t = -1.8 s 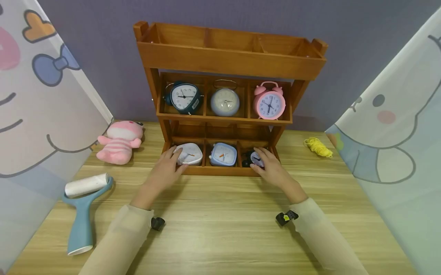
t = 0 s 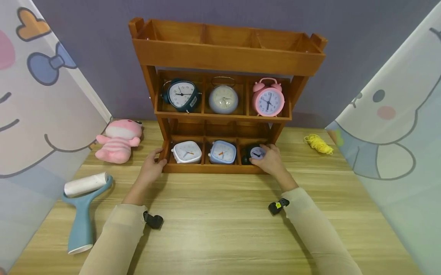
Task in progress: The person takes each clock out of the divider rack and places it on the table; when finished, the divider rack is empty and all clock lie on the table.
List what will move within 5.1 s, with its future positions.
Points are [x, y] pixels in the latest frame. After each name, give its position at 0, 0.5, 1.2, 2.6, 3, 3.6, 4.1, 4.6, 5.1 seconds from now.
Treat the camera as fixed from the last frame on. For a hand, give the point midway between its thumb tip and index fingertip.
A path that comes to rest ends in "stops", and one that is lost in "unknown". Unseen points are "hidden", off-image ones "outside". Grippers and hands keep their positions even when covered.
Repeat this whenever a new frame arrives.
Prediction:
small black twin-bell alarm clock: [256, 154] [258, 151] [289, 150] [289, 143] stops
right hand: [257, 153] [261, 149] [290, 147] [294, 140] [293, 140] [291, 139] [266, 146] [237, 149] [222, 150]

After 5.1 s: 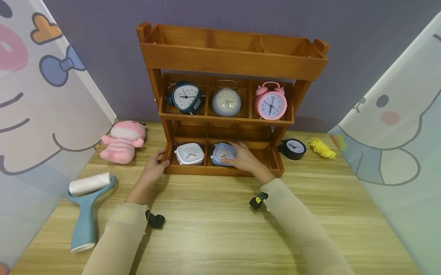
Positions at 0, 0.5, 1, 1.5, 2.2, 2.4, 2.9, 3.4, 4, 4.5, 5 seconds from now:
light blue square alarm clock: [224, 154] [223, 154] [223, 154] [223, 152] [242, 151] [251, 153] [280, 153] [300, 161] [296, 166] stops
right hand: [225, 152] [224, 155] [223, 155] [223, 152] [242, 150] [252, 151] [285, 152] [305, 158] [300, 165] [301, 166] [296, 161]

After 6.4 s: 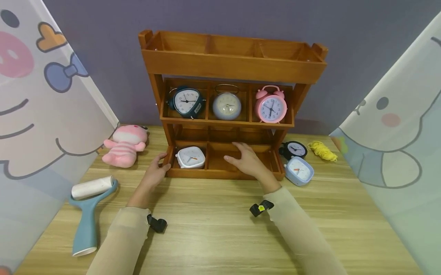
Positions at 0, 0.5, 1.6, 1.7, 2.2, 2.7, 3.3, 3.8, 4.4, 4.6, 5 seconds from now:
white square alarm clock: [191, 157] [191, 157] [187, 156] [187, 156] [185, 155] [186, 153] [187, 150] [199, 157] [239, 169] [255, 173] [278, 183]
right hand: [228, 151] [204, 150] [184, 157] [184, 157] [180, 157] [183, 154] [183, 149] [196, 155] [239, 167] [256, 171] [281, 181]

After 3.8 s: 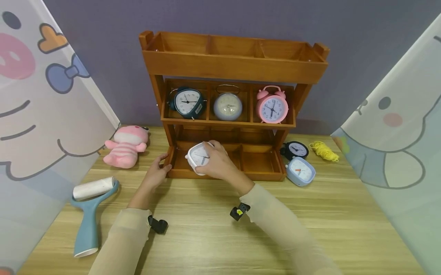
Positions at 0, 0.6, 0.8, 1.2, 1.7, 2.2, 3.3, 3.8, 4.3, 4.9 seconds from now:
white square alarm clock: [200, 157] [241, 170] [257, 174] [280, 183] [290, 194] stops
right hand: [197, 156] [241, 168] [257, 172] [282, 182] [293, 194] [290, 194] [287, 167] [278, 139] [270, 116] [270, 103]

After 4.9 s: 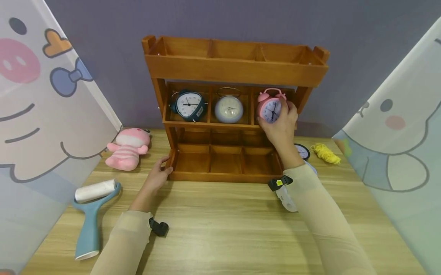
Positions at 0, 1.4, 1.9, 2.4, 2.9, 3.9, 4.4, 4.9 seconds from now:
pink twin-bell alarm clock: [270, 109] [276, 124] [272, 146] [263, 172] [259, 192] [258, 198] stops
right hand: [271, 106] [278, 118] [272, 143] [261, 172] [255, 194] [254, 202] [250, 183] [237, 154]

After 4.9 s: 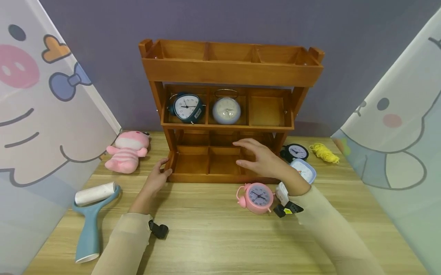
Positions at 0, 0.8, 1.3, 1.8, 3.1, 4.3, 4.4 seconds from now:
round grey-blue clock with wire handle: [226, 111] [226, 110] [225, 111] [224, 110] [231, 111] [235, 167] [233, 174]
right hand: [235, 154] [225, 111] [220, 107] [220, 106] [226, 108] [231, 169] [228, 175]

